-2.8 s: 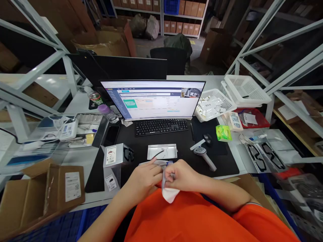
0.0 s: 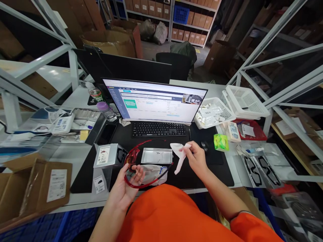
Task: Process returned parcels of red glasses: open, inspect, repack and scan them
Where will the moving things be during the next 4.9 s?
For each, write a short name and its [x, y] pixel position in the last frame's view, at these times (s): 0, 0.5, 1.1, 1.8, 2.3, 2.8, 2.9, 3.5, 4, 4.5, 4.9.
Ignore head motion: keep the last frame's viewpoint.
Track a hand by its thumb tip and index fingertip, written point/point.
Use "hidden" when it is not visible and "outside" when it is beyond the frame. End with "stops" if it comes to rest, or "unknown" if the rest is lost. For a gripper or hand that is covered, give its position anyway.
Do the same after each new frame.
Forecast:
red glasses: [141, 167] [143, 170] [151, 171] [152, 173] [146, 173] [145, 172] [145, 172] [146, 174] [149, 176] [148, 174] [137, 168]
small white lens wipe: [181, 158] [165, 172] [163, 170] [158, 173] [169, 173] [172, 166] [172, 166] [174, 168] [174, 171] [172, 169] [158, 169]
left hand: [129, 166]/[133, 168] [133, 169]/[136, 172] [142, 167]/[145, 169] [143, 167]/[146, 169] [134, 167]/[138, 169] [133, 169]/[136, 171] [133, 169]/[136, 171] [134, 170]/[138, 173] [137, 170]/[141, 173] [136, 170]/[140, 173] [130, 167]/[136, 169]
right hand: [183, 147]/[181, 149] [165, 159]/[165, 160] [161, 170]/[160, 168] [159, 179]/[158, 178] [167, 170]/[169, 165] [175, 164]/[172, 164] [175, 165]/[171, 165] [178, 168]/[171, 169] [178, 171]/[173, 174] [172, 178]/[170, 175] [151, 184]/[149, 181]

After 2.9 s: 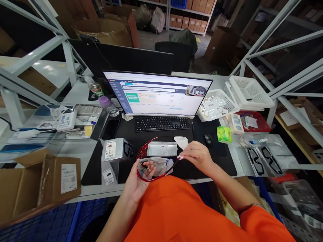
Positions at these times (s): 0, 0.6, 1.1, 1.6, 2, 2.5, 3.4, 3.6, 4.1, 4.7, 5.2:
red glasses: [152, 164] [153, 165] [156, 167] [155, 166] [144, 161] [143, 159] [167, 163] [170, 162] [192, 157] [189, 158] [181, 159]
small white lens wipe: [180, 157] [182, 159] [182, 162] [180, 160] [166, 160] [151, 162] hidden hidden hidden hidden hidden
gray drawstring pouch: [160, 167] [160, 167] [160, 167] [160, 167] [160, 167] [160, 167] [160, 167] [160, 167] [154, 164] [166, 151] [164, 150]
left hand: [140, 161]/[144, 163] [142, 162]/[146, 165] [144, 162]/[148, 165] [144, 162]/[148, 165] [137, 160]/[143, 162] [142, 158]/[147, 162] [165, 166]/[164, 163] [168, 169]/[167, 161] [165, 172]/[164, 172] [164, 164]/[169, 159] [169, 159]/[170, 158]
right hand: [182, 156]/[179, 156] [186, 159]/[179, 160] [186, 162]/[181, 165] [181, 168]/[178, 166] [160, 175]/[158, 172] [153, 177]/[154, 177] [180, 163]/[177, 164] [184, 159]/[180, 159] [201, 162]/[198, 160] [201, 166]/[196, 163] [193, 165]/[188, 163]

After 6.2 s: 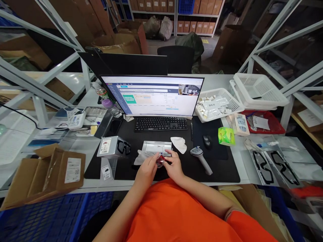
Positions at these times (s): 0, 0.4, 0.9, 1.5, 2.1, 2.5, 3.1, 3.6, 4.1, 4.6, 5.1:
red glasses: [161, 160] [156, 162] [148, 174] [150, 181] hidden hidden hidden hidden hidden hidden hidden
gray drawstring pouch: [145, 158] [138, 168] [144, 172] [149, 180] [141, 179] [141, 181] [151, 171] [157, 167] [156, 157] [139, 169] [138, 170]
black glasses case: [136, 163] [136, 163] [136, 163] [136, 163] [136, 163] [136, 163] [136, 163] [136, 163] [136, 163] [130, 176] [123, 177]
left hand: [154, 163]/[159, 152] [153, 164]/[157, 155] [139, 172]/[138, 163] [144, 181]/[143, 191] [133, 183]/[130, 190] [135, 196]/[131, 197] [136, 186]/[134, 193] [149, 170]/[151, 173] [133, 179]/[138, 170] [138, 179]/[140, 171] [139, 181]/[135, 171]
right hand: [163, 161]/[160, 161] [155, 162]/[151, 163] [151, 188]/[152, 179] [151, 190]/[156, 191] [151, 187]/[149, 191] [158, 188]/[159, 181] [186, 174]/[187, 180] [160, 174]/[162, 161] [160, 161]/[157, 149] [146, 169]/[143, 165] [145, 172]/[138, 167]

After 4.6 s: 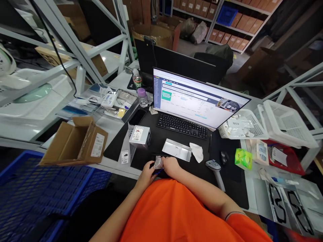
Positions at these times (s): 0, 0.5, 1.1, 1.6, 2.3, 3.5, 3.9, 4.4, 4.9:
black glasses case: [159, 169] [159, 169] [155, 168] [155, 167] [158, 170] [166, 176] [183, 176] [195, 164] [177, 150]
left hand: [154, 173]/[158, 165] [155, 174]/[154, 164] [150, 163]/[149, 161] [150, 165]/[148, 171] [158, 171]/[160, 161] [166, 184]/[169, 160] [173, 189]/[185, 163] [184, 172]/[188, 149] [169, 156]/[165, 147]
right hand: [165, 165]/[162, 161] [166, 169]/[160, 162] [160, 177]/[153, 156] [160, 174]/[155, 155] [158, 171]/[156, 166] [189, 161]/[184, 161] [195, 155]/[188, 154] [199, 170]/[205, 156] [187, 150]/[191, 144]

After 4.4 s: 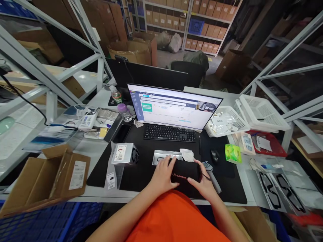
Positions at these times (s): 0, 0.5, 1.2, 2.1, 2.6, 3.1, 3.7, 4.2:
black glasses case: [185, 172] [167, 160] [167, 160] [176, 167] [178, 181] hidden hidden hidden
silver inner box tray: [165, 157] [167, 159] [167, 161] [169, 169] [178, 183] hidden hidden hidden
box sleeve with glasses picture: [125, 154] [125, 154] [125, 154] [130, 171] [150, 181] [161, 180] [151, 162] [158, 156]
gray barcode scanner: [211, 174] [211, 174] [211, 174] [211, 174] [211, 174] [211, 174] [208, 171] [202, 173]
left hand: [175, 183]/[175, 158] [159, 169]/[155, 160] [157, 174]/[155, 159] [112, 181]/[117, 177] [136, 181]/[136, 174] [147, 182]/[146, 173] [150, 175]/[141, 160] [159, 163]/[150, 152]
right hand: [189, 178]/[193, 162] [176, 158]/[180, 150] [177, 173]/[174, 161] [180, 180]/[176, 165] [189, 192]/[179, 181] [171, 191]/[173, 164] [197, 165]/[199, 156] [197, 176]/[195, 171]

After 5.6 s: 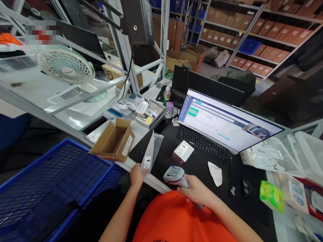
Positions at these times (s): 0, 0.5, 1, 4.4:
gray barcode scanner: [179, 179] [173, 172] [183, 173] [208, 194]
clear plastic bag with label: [151, 152] [156, 155] [162, 155] [168, 158]
left hand: [147, 168]/[143, 165] [157, 174]/[153, 171] [162, 174]/[160, 167] [158, 164]/[156, 172]
right hand: [179, 190]/[176, 185] [174, 183]/[171, 182] [184, 184]/[179, 179] [245, 187]/[248, 182]

